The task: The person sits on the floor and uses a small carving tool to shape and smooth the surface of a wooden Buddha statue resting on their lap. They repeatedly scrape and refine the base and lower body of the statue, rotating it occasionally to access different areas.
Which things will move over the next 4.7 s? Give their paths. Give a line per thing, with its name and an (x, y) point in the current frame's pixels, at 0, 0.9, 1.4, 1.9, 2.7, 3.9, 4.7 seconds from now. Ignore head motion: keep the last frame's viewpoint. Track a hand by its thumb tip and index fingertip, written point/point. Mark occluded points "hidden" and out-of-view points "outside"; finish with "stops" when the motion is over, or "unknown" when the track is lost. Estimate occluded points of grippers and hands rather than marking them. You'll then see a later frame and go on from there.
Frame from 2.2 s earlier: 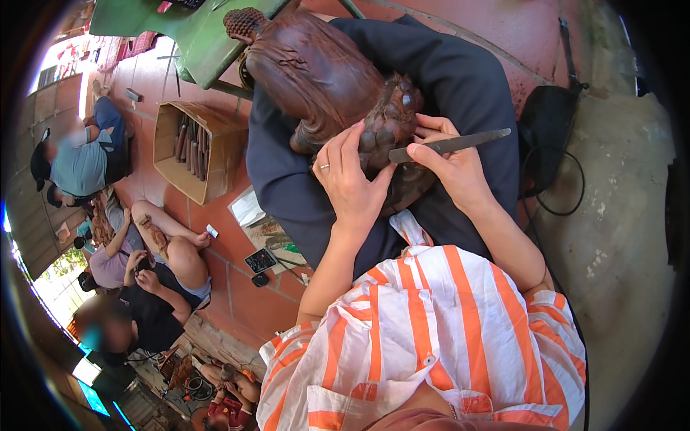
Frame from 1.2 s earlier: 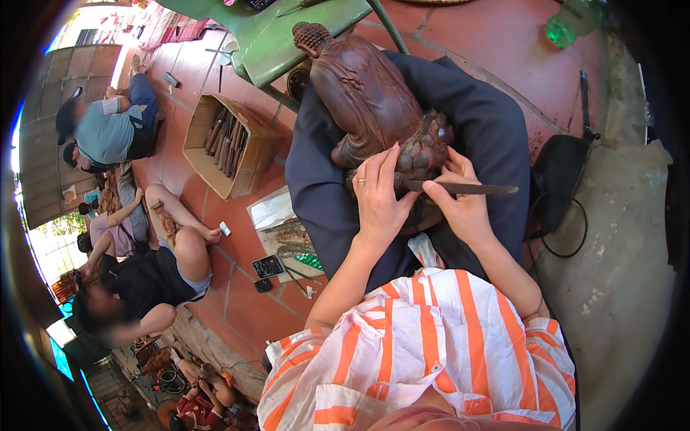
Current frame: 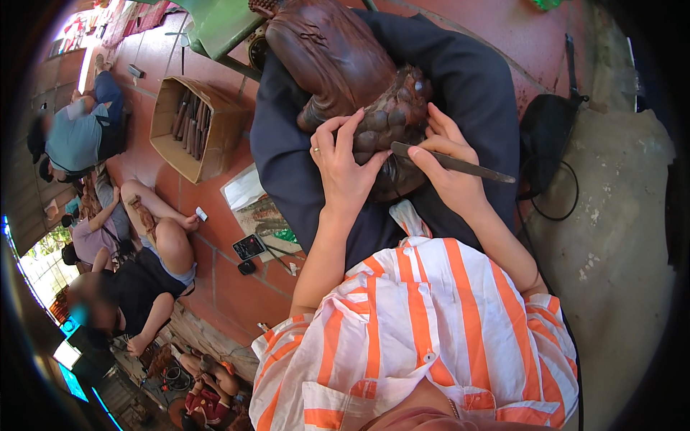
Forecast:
dark flat steel scraper: (453, 164) (442, 161) (465, 149) (449, 154) (494, 139) (238, 207) (255, 206)
left hand: (381, 153)/(361, 113) (382, 154)/(362, 113) (381, 153)/(362, 112) (387, 153)/(364, 111) (380, 147)/(363, 117) (231, 204)/(231, 199) (253, 204)/(252, 204)
right hand: (413, 153)/(413, 148) (403, 149)/(404, 143) (424, 139)/(421, 134) (412, 145)/(414, 138) (457, 137)/(449, 154) (413, 154)/(411, 164) (417, 145)/(412, 156)

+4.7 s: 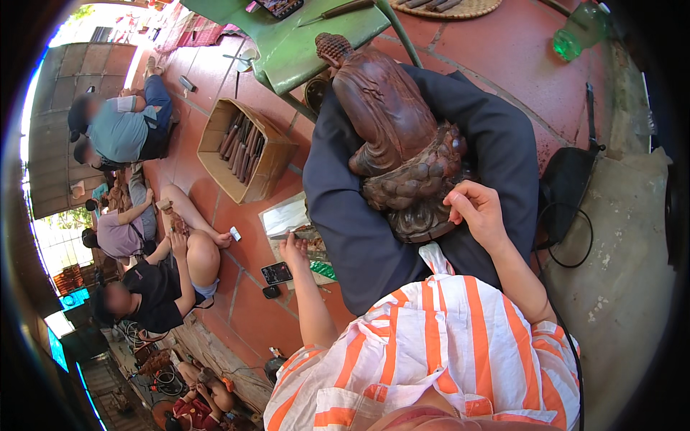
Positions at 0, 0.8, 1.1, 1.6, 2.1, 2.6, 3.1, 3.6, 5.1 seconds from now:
left hand: (289, 232)/(288, 232) (293, 235)/(291, 233) (296, 237)/(293, 234) (299, 239)/(295, 239) (300, 239)/(295, 242) (301, 239)/(298, 242) (301, 239)/(299, 241) (301, 244)/(295, 246) (306, 223)/(307, 234)

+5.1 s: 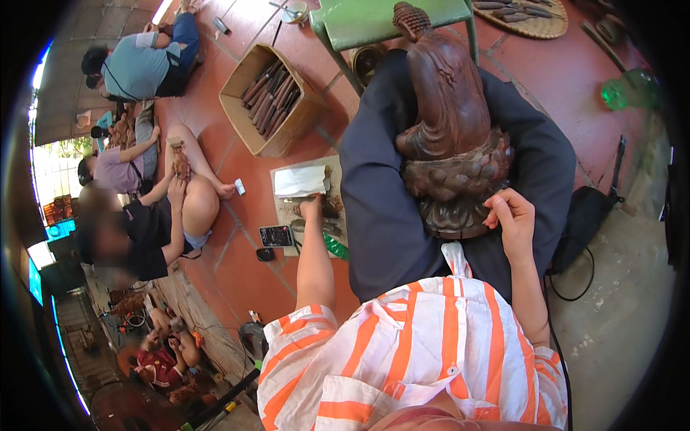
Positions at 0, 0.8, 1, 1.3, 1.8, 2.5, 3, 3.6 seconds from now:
greenish pointed carving blade: hidden (306, 147) (438, 167) (501, 207) (531, 200) (530, 203) stops
left hand: (311, 193)/(308, 205) (333, 170)/(338, 175) (441, 199)/(439, 202) (489, 243)/(483, 247) (459, 184)/(454, 163) (459, 191)/(456, 160) stops
right hand: (491, 197)/(485, 206) (490, 199)/(483, 206) (495, 200)/(498, 184) (485, 206)/(500, 180) (547, 192)/(516, 173) (531, 187)/(508, 180) (522, 189)/(504, 183) (525, 188)/(509, 191)

